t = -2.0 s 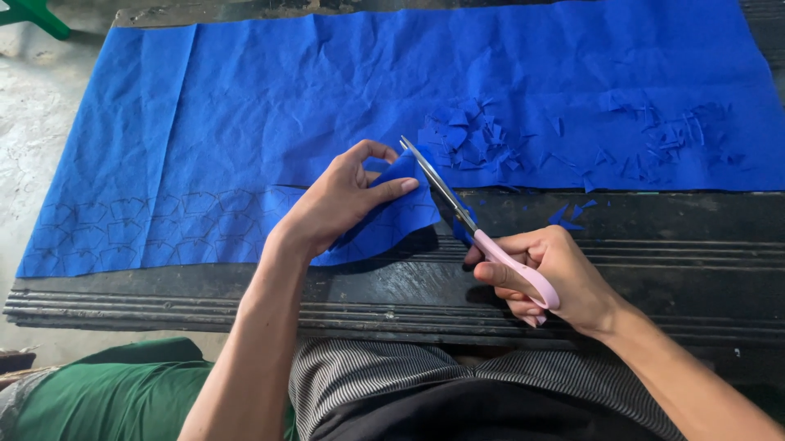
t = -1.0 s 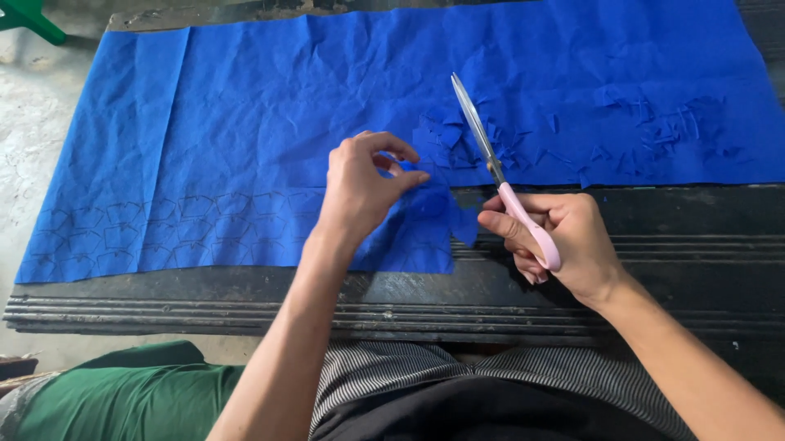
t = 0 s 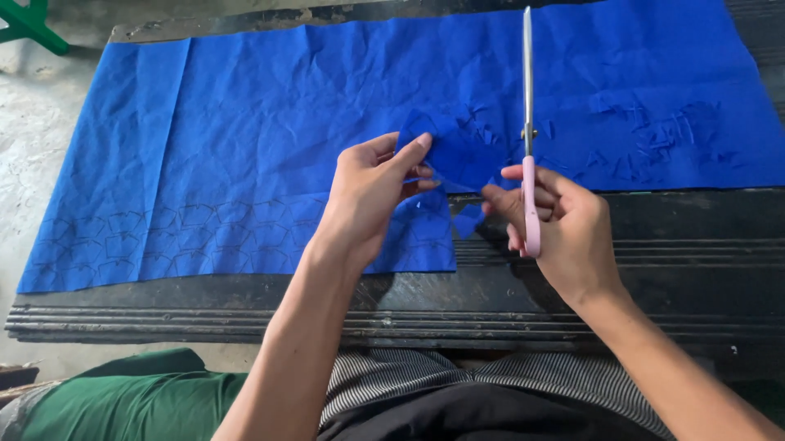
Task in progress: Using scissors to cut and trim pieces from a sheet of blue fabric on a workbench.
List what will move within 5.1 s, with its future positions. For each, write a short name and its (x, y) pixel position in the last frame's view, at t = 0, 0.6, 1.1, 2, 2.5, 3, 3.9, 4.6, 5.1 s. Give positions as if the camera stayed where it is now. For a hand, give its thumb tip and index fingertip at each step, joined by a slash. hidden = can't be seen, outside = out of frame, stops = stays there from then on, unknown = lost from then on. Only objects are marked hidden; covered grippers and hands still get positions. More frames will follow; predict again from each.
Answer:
pink-handled scissors: (529, 149) (539, 127) (497, 191) (499, 192) (497, 191) (496, 194) (490, 208) (480, 230) (499, 199)
small blue fabric piece: (451, 153) (447, 155) (431, 106) (450, 122) (451, 120) (450, 122) (442, 138) (404, 182) (417, 173)
left hand: (427, 143)/(430, 146) (460, 161)/(422, 155) (449, 108)/(413, 97) (470, 127)/(418, 110) (468, 125)/(413, 107) (469, 128)/(416, 107) (466, 145)/(440, 146) (419, 179)/(393, 170) (438, 176)/(420, 163)
right hand: (482, 191)/(501, 175) (497, 175)/(510, 155) (495, 228)/(480, 239) (503, 224)/(481, 243) (492, 228)/(485, 246) (487, 232)/(488, 252) (478, 239)/(510, 267) (470, 258)/(498, 292) (487, 226)/(510, 262)

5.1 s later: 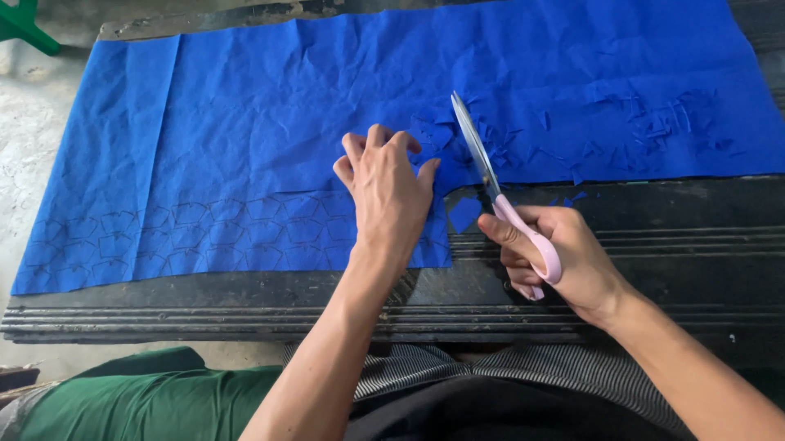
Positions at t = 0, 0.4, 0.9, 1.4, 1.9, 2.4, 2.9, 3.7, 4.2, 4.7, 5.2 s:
pink-handled scissors: (494, 191) (490, 187) (485, 177) (498, 190) (489, 199) (492, 191) (494, 191) (493, 190) (494, 193) (490, 193) (496, 191)
small blue fabric piece: (412, 167) (424, 159) (445, 145) (443, 116) (447, 122) (449, 121) (453, 123) (454, 123) (454, 126) (452, 126) (458, 128)
left hand: (433, 169)/(415, 156) (443, 166)/(433, 163) (444, 155)/(434, 136) (441, 125)/(441, 121) (451, 132)/(449, 132) (458, 122)/(451, 125) (466, 127)/(466, 140) (468, 128)/(466, 145) (469, 128)/(466, 152) (465, 130)/(468, 142) (467, 127)/(471, 138)
right hand: (483, 218)/(506, 255) (470, 220)/(496, 248) (461, 219)/(478, 223) (481, 227)/(487, 239) (485, 232)/(473, 244) (488, 221)/(476, 237) (489, 225)/(475, 243) (489, 224)/(475, 244) (483, 226)/(485, 249) (477, 232)/(488, 250) (496, 225)/(482, 249)

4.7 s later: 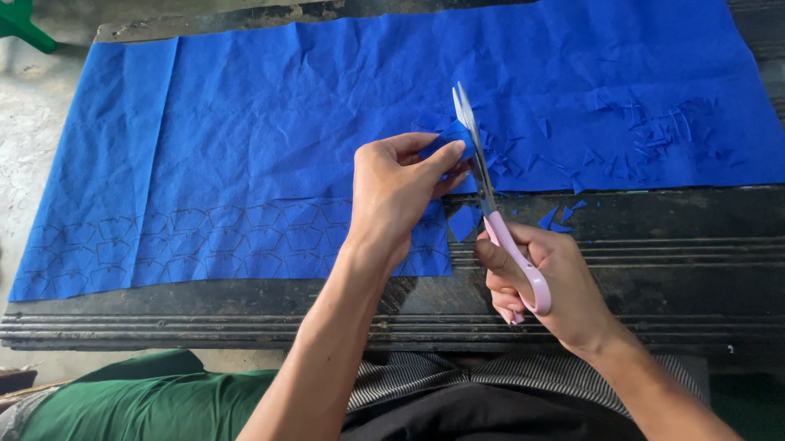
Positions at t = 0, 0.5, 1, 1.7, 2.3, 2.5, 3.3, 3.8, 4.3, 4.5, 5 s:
small blue fabric piece: (451, 140) (458, 142) (463, 148) (435, 138) (447, 123) (451, 125) stops
left hand: (465, 144)/(468, 156) (467, 142)/(471, 152) (472, 151)/(473, 154) (443, 141)/(437, 143) (456, 132)/(445, 148) (466, 135)/(449, 143) (470, 139)/(455, 151) (468, 143)/(454, 155) (470, 144)/(454, 155) stops
right hand: (476, 247)/(487, 264) (496, 241)/(481, 263) (492, 240)/(488, 260) (493, 237)/(481, 259) (491, 244)/(475, 265) (494, 242)/(473, 261) (504, 235)/(472, 253) (497, 239)/(470, 257) (499, 236)/(473, 259) (496, 238)/(479, 260) (488, 237)/(485, 264)

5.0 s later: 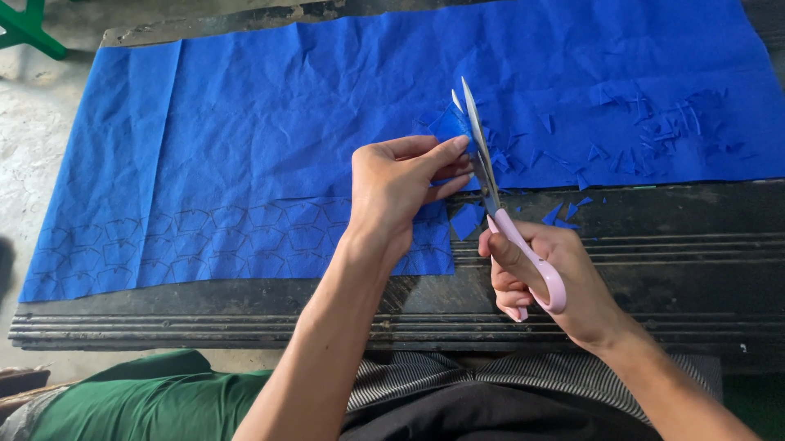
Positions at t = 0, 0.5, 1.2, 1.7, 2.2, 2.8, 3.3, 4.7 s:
small blue fabric piece: (454, 126) (453, 128) (463, 135) (448, 130) (455, 133) (460, 138) (465, 142) (469, 150)
right hand: (489, 236)/(487, 263) (484, 240)/(494, 266) (491, 239)/(492, 264) (505, 234)/(489, 256) (492, 243)/(475, 261) (495, 239)/(482, 263) (504, 242)/(482, 264) (496, 243)/(489, 266)

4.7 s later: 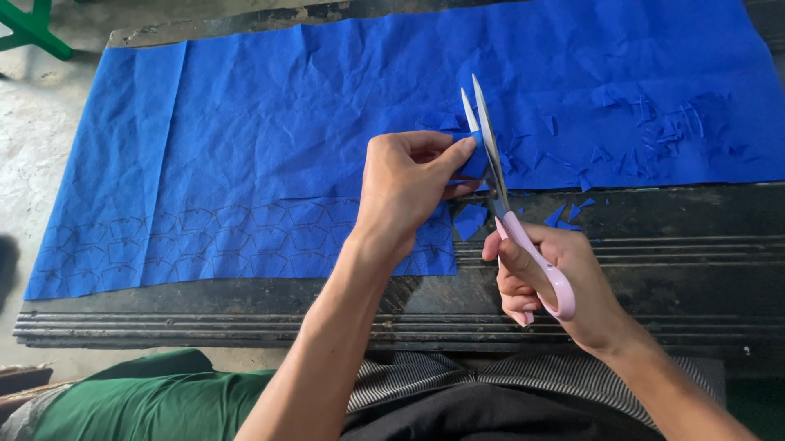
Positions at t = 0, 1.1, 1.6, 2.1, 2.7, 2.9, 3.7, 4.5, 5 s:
small blue fabric piece: (471, 152) (473, 157) (476, 160) (460, 146) (459, 119) (463, 125) (466, 138) (463, 143) (458, 142)
left hand: (476, 138)/(476, 156) (476, 144)/(480, 159) (482, 149)/(481, 171) (460, 141)/(461, 144) (458, 130)/(451, 122) (460, 134)/(458, 122) (464, 144)/(457, 137) (464, 148)/(456, 143) (456, 147)/(451, 144)
right hand: (497, 244)/(490, 268) (506, 247)/(493, 268) (500, 245)/(500, 270) (508, 235)/(496, 254) (490, 247)/(485, 267) (491, 247)/(488, 267) (493, 240)/(480, 265) (488, 238)/(479, 265) (482, 226)/(475, 257)

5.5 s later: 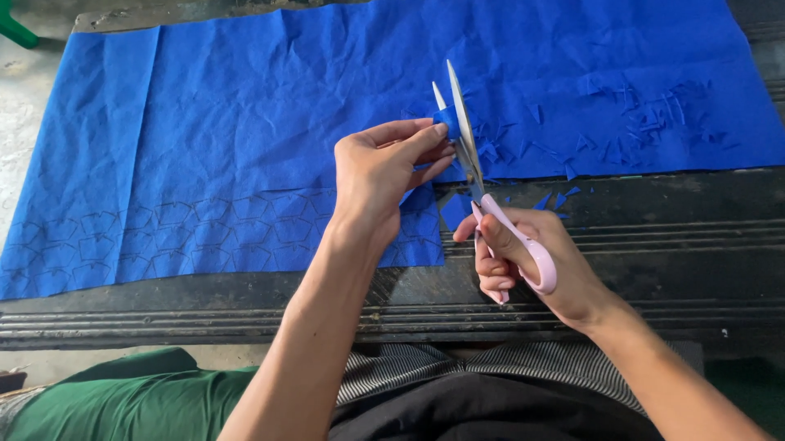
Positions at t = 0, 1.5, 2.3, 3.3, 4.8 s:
pink-handled scissors: (478, 191) (481, 192) (481, 191) (484, 192) (545, 97)
small blue fabric piece: (446, 123) (455, 121) (454, 121) (458, 122) (459, 141)
left hand: (447, 127)/(439, 127) (455, 130)/(446, 128) (455, 125)/(447, 125) (459, 123)/(452, 121) (459, 138)/(454, 135)
right hand: (479, 209)/(461, 237) (483, 214)/(462, 240) (480, 215)/(468, 247) (487, 216)/(469, 239) (497, 138)/(502, 130)

